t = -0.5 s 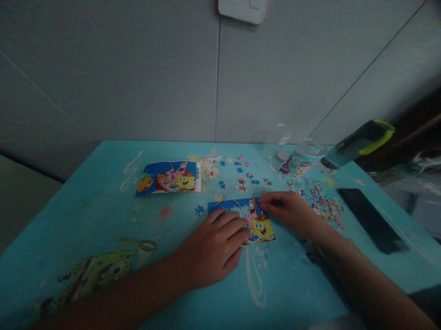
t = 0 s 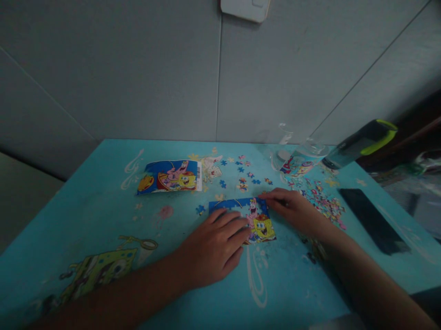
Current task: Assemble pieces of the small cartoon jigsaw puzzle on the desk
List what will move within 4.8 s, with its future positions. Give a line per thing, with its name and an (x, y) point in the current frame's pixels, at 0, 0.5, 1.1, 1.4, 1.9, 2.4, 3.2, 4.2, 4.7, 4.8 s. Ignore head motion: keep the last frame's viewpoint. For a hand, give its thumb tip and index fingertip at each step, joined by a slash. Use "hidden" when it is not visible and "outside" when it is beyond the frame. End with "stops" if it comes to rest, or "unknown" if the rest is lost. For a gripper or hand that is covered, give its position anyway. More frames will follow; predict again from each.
small pink and blue puzzle piece: (260, 196) (264, 195) (266, 198) (267, 198) (264, 197) (260, 202) stops
right hand: (268, 202)/(258, 199) (266, 203)/(265, 201) (268, 198)/(266, 199) (268, 196)/(268, 200) (266, 202)/(263, 201) (262, 206)/(258, 206) (262, 207)/(260, 212) (262, 207)/(256, 206) stops

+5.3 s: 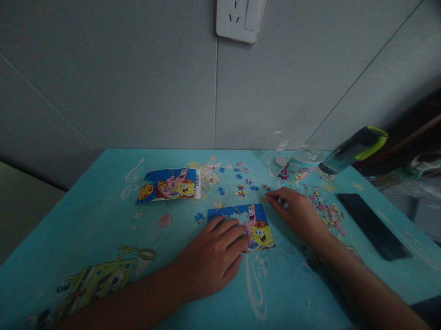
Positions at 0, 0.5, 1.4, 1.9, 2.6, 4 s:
small multicolored puzzle piece: (266, 188) (266, 190) (261, 201) (260, 204) (257, 200) (249, 214)
left hand: (244, 257)/(255, 242) (242, 256)/(254, 245) (212, 241)/(220, 236) stops
right hand: (270, 199)/(264, 198) (269, 191)/(270, 191) (264, 206)/(263, 200) (265, 205)/(261, 204) (267, 206)/(256, 202) (252, 221)/(248, 215)

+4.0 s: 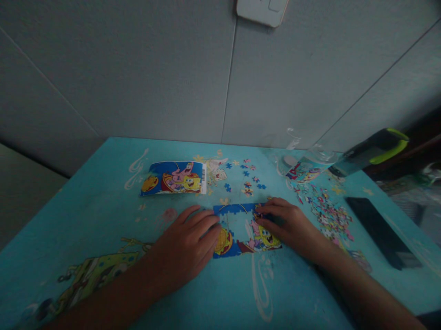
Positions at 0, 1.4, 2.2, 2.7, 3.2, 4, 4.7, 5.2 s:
small multicolored puzzle piece: (257, 213) (255, 216) (276, 189) hidden hidden hidden (271, 194) (271, 194)
small blue puzzle piece: (244, 166) (244, 166) (244, 166) (244, 166) (244, 165) (257, 206) (250, 222) (258, 207)
right hand: (259, 220)/(254, 214) (256, 220)/(252, 213) (280, 190)/(279, 192) (267, 186)/(264, 183) (247, 168)/(243, 168) (259, 207)/(257, 210) (256, 225)/(248, 224) (264, 210)/(253, 205)

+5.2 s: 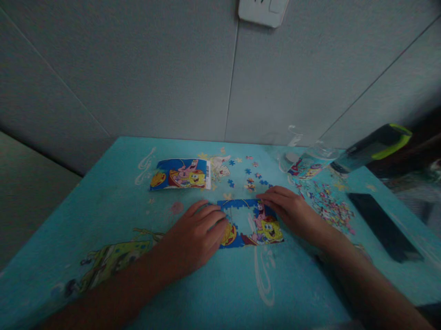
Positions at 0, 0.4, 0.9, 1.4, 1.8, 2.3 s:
small blue puzzle piece: (260, 201) (259, 210) (256, 211) (256, 213) (256, 213) (254, 209)
right hand: (266, 204)/(255, 200) (261, 219)/(257, 213) (260, 215)/(256, 213) (261, 218)/(254, 217) (262, 218)/(255, 217) (263, 216)/(252, 211)

